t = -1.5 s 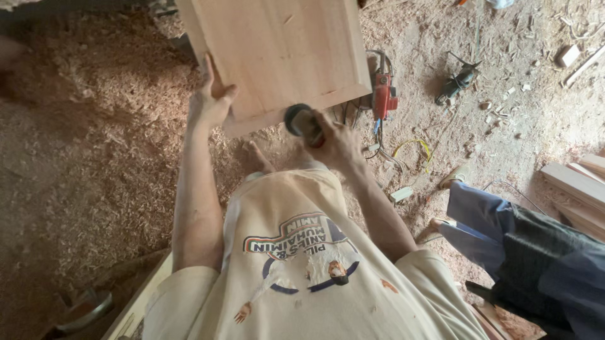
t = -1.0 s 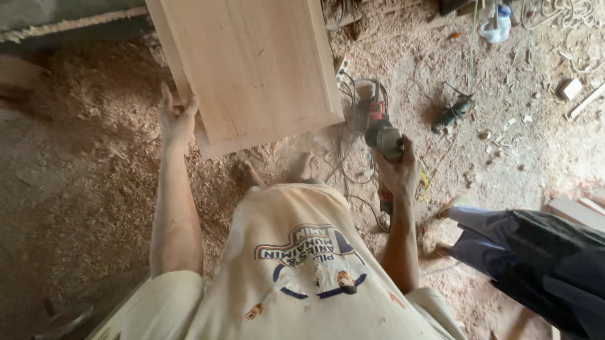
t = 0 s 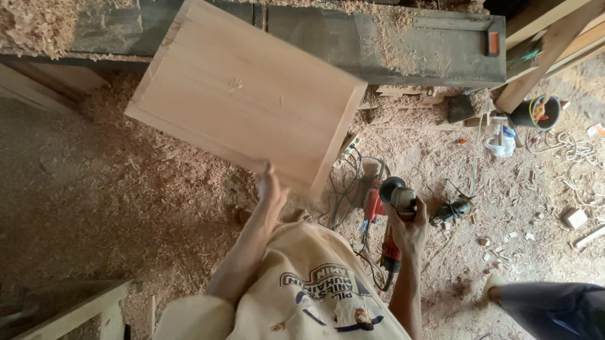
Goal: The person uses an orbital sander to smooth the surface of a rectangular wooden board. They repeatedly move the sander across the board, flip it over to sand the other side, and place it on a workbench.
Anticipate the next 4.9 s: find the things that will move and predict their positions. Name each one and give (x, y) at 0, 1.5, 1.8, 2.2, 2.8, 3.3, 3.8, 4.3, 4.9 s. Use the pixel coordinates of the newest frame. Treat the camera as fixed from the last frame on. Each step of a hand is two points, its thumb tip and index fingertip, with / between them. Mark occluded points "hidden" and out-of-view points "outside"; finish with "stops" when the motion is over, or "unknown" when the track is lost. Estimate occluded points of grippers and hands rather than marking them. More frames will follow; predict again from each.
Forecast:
rectangular wooden panel with bevelled edges: (246, 99) (274, 113) (288, 121) (278, 121) (244, 124) (231, 121) (251, 124) (280, 123) (307, 121)
handheld disc sander with red body: (402, 198) (221, 192) (201, 193) (261, 194) (355, 195) (369, 201) (315, 196) (251, 194) (223, 190)
left hand: (268, 160)/(265, 166) (198, 136)/(175, 107) (213, 140)/(194, 111) (200, 146)/(193, 134) (164, 155)/(150, 133) (153, 154)/(141, 137) (167, 151)/(159, 138) (199, 144)/(191, 137) (237, 136)/(216, 106)
right hand: (390, 204)/(411, 197) (221, 210)/(235, 180) (202, 213)/(213, 178) (261, 212)/(269, 180) (354, 208)/(368, 188) (362, 211)/(384, 196) (314, 211)/(325, 188) (252, 210)/(259, 181) (224, 206)/(230, 174)

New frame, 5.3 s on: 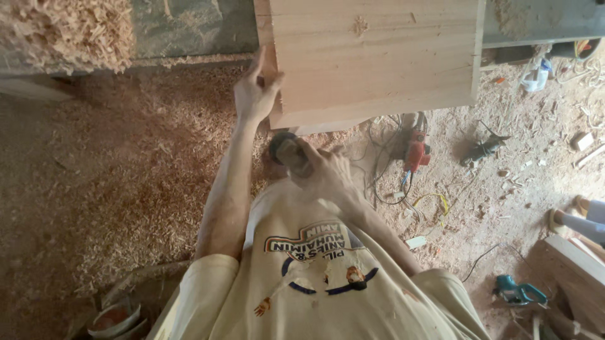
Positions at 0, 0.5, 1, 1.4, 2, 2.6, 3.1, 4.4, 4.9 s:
rectangular wooden panel with bevelled edges: (371, 49) (326, 35) (280, 74) (291, 55) (295, 53) (286, 75) (296, 74) (289, 85) (288, 77)
handheld disc sander with red body: (290, 153) (368, 136) (447, 126) (463, 136) (442, 152) (319, 164) (255, 166) (385, 153) (353, 151)
left hand: (279, 74)/(259, 54) (241, 84)/(244, 88) (260, 179)/(264, 173) (312, 156)/(323, 152) (317, 142)/(327, 143) (239, 118)/(206, 95) (256, 111)/(225, 81) (249, 115)/(218, 82) (251, 113)/(219, 81)
right hand: (295, 170)/(297, 138) (362, 154)/(384, 123) (434, 138)/(460, 118) (455, 146)/(477, 130) (432, 163)/(454, 147) (317, 183)/(332, 150) (259, 185)/(262, 149) (377, 164)/(394, 145) (351, 167)/(364, 139)

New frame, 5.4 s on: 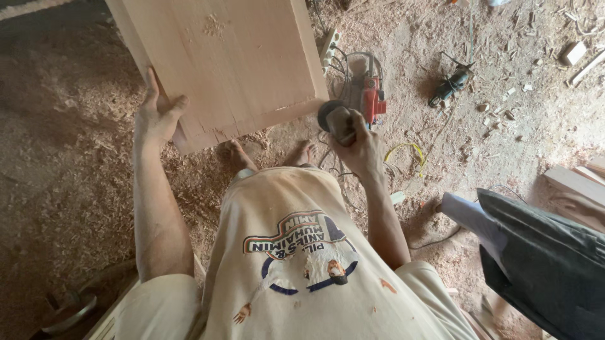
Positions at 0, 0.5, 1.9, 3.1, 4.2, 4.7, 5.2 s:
rectangular wooden panel with bevelled edges: (223, 55) (227, 57) (245, 60) (212, 6) outside outside outside
handheld disc sander with red body: (338, 122) (282, 130) (200, 163) (402, 124) (417, 128) (380, 88) (364, 84)
left hand: (188, 101)/(144, 69) (188, 97)/(146, 68) (216, 85)/(173, 56) (259, 79)/(276, 72) (278, 11)/(295, 17) (457, 307)/(460, 297) (348, 154)/(360, 131)
right hand: (332, 136)/(351, 112) (283, 147)/(290, 113) (213, 177)/(199, 145) (389, 134)/(414, 122) (401, 138)/(429, 125) (363, 106)/(395, 83) (345, 101)/(376, 76)

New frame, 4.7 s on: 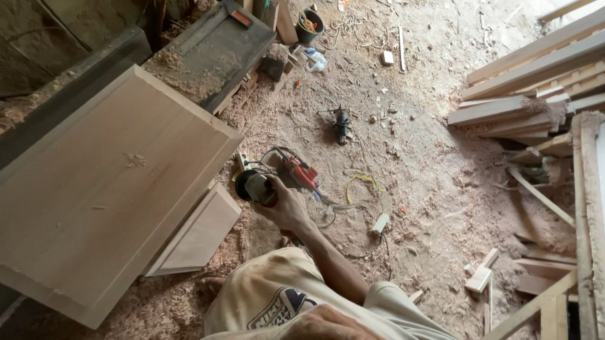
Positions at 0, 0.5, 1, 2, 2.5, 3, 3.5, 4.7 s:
rectangular wooden panel with bevelled edges: (106, 187) (106, 187) (143, 171) (126, 205) (116, 227) (111, 223) (139, 193) (138, 162)
handheld disc sander with red body: (257, 187) (245, 193) (170, 264) (204, 220) (251, 172) (229, 198) (189, 241) (172, 248)
left hand: (343, 325)/(352, 313) (204, 283)/(213, 256) (107, 244)/(51, 243) (83, 291)/(48, 292) (68, 324)/(8, 328) (66, 320)/(3, 323) (88, 276)/(52, 273) (68, 246)/(80, 251)
right hand: (255, 207)/(266, 175) (240, 213)/(250, 182) (186, 274)/(170, 244) (217, 229)/(200, 206) (260, 183)/(250, 160) (240, 208)/(226, 183) (203, 251)/(183, 226) (179, 261)/(172, 229)

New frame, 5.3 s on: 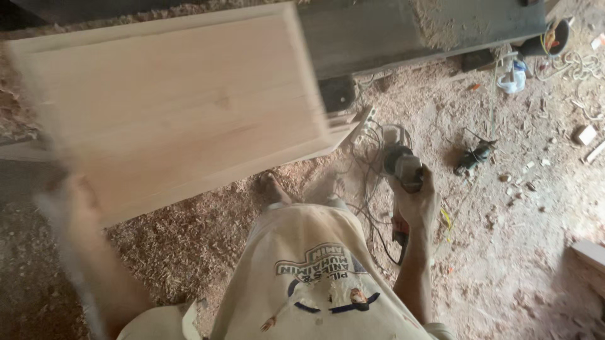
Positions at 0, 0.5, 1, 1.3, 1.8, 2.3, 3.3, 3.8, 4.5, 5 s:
rectangular wooden panel with bevelled edges: (172, 109) (75, 116) (253, 84) (247, 67) (242, 63) (251, 73) (273, 86) (278, 93) (248, 109) (258, 98)
handheld disc sander with red body: (406, 168) (427, 146) (445, 146) (469, 171) (464, 159) (422, 142) (213, 189) (277, 173) (377, 148) (320, 160)
left hand: (126, 153)/(123, 152) (154, 124)/(104, 95) (357, 48)/outside (366, 82)/(385, 45) (329, 116)/(318, 83) (291, 150)/(289, 108) (209, 129)/(176, 103) (204, 128)/(177, 102) (172, 148)/(142, 126) (181, 142)/(154, 114)
right hand: (391, 178)/(420, 163) (414, 159)/(440, 141) (434, 153)/(456, 142) (456, 176)/(481, 171) (454, 168)/(475, 161) (411, 153)/(433, 136) (220, 208)/(215, 172) (279, 188)/(282, 157) (376, 158)/(383, 138) (324, 177)/(326, 146)

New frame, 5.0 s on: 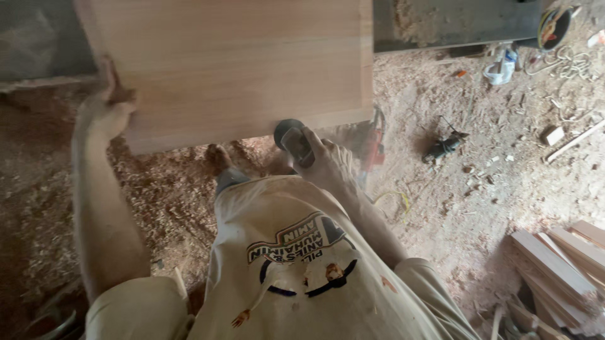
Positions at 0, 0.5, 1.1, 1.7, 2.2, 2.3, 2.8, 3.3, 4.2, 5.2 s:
rectangular wooden panel with bevelled edges: (234, 59) (277, 49) (283, 49) (265, 37) (176, 74) (173, 73) (236, 25) (221, 55) (217, 73) (213, 79)
handheld disc sander with red body: (295, 141) (217, 143) (171, 148) (228, 144) (339, 134) (356, 134) (403, 141) (376, 156) (176, 163) (285, 143)
left hand: (136, 98)/(103, 60) (181, 79)/(146, 41) (201, 76)/(167, 37) (157, 58)/(164, 66) (104, 165)/(114, 158) (132, 184)/(143, 179) (278, 133)/(293, 133) (180, 140)/(191, 137) (176, 110)/(146, 80) (159, 106)/(132, 75)
right hand: (297, 160)/(303, 125) (222, 159)/(223, 127) (176, 168)/(178, 129) (226, 160)/(240, 130) (323, 149)/(355, 126) (343, 147)/(373, 126) (388, 154)/(419, 138) (362, 167)/(390, 150) (178, 182)/(183, 146) (284, 155)/(297, 134)

